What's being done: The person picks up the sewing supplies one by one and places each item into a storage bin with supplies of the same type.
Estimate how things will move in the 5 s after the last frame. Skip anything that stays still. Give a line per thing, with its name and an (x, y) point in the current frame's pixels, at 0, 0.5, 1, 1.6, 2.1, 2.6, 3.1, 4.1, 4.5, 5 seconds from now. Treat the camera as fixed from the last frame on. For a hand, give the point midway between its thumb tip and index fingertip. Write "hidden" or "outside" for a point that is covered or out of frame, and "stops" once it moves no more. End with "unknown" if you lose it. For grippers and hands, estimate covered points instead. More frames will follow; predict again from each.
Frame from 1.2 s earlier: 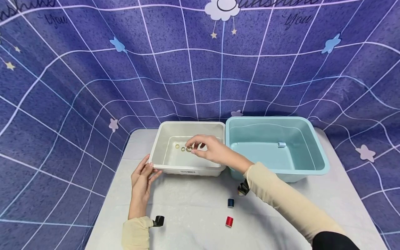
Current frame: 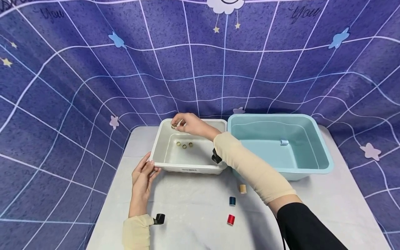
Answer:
metal thimble ring: (174, 126) (182, 132) (190, 139) hidden hidden hidden (197, 149) stops
right hand: (169, 127) (177, 132) (186, 138) (193, 145) (193, 146) (192, 146) (194, 138) (199, 137) (203, 138) (216, 137)

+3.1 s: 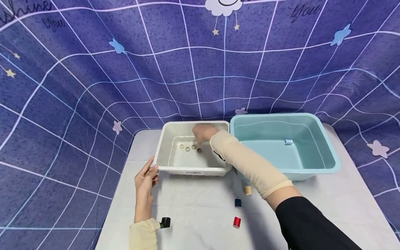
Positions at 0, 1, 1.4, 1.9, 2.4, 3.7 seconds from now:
right hand: (197, 140) (202, 139) (205, 140) (218, 138) (237, 141) (293, 141)

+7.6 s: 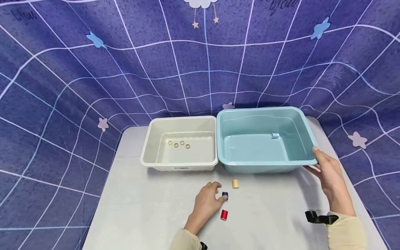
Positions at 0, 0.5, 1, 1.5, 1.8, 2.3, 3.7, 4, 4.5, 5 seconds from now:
dark blue thread spool: (225, 196) (225, 196) (225, 196) (225, 196) (225, 196) (225, 196) (227, 189) (231, 181) (241, 162) (249, 136)
left hand: (219, 192) (220, 194) (218, 190) (220, 188) (223, 191) (223, 194) (224, 191) (230, 182) (241, 164) (248, 138)

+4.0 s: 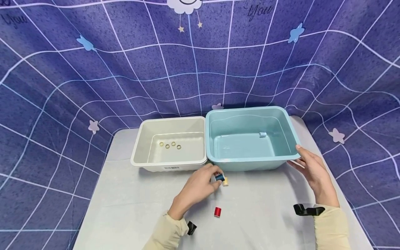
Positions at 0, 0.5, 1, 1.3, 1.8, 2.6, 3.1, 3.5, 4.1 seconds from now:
dark blue thread spool: (219, 178) (228, 159) (236, 133) (242, 124) (250, 115) (256, 124) (257, 131) (257, 135) hidden
left hand: (218, 179) (227, 160) (234, 135) (240, 126) (249, 117) (252, 126) (249, 132) (250, 135) (247, 136)

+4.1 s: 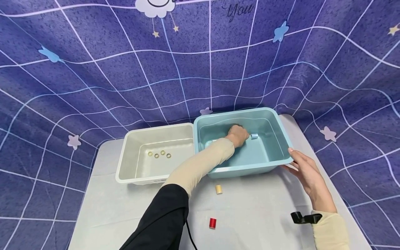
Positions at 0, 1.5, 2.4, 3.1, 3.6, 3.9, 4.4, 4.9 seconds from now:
left hand: (238, 139) (238, 131) (240, 141) (226, 158) (220, 173) (218, 180) (218, 186) (217, 189)

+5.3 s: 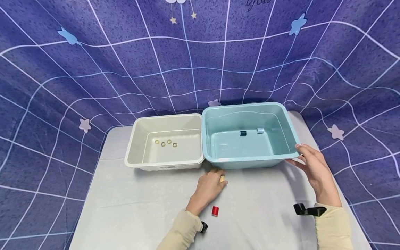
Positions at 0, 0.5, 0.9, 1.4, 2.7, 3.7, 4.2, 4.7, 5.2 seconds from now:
pale yellow thread spool: (223, 178) (223, 180) (225, 182) (232, 184) (236, 159) (237, 117) (239, 118) (239, 127) hidden
left hand: (222, 179) (221, 181) (223, 183) (231, 185) (235, 161) (235, 118) (237, 119) (233, 127) (231, 133)

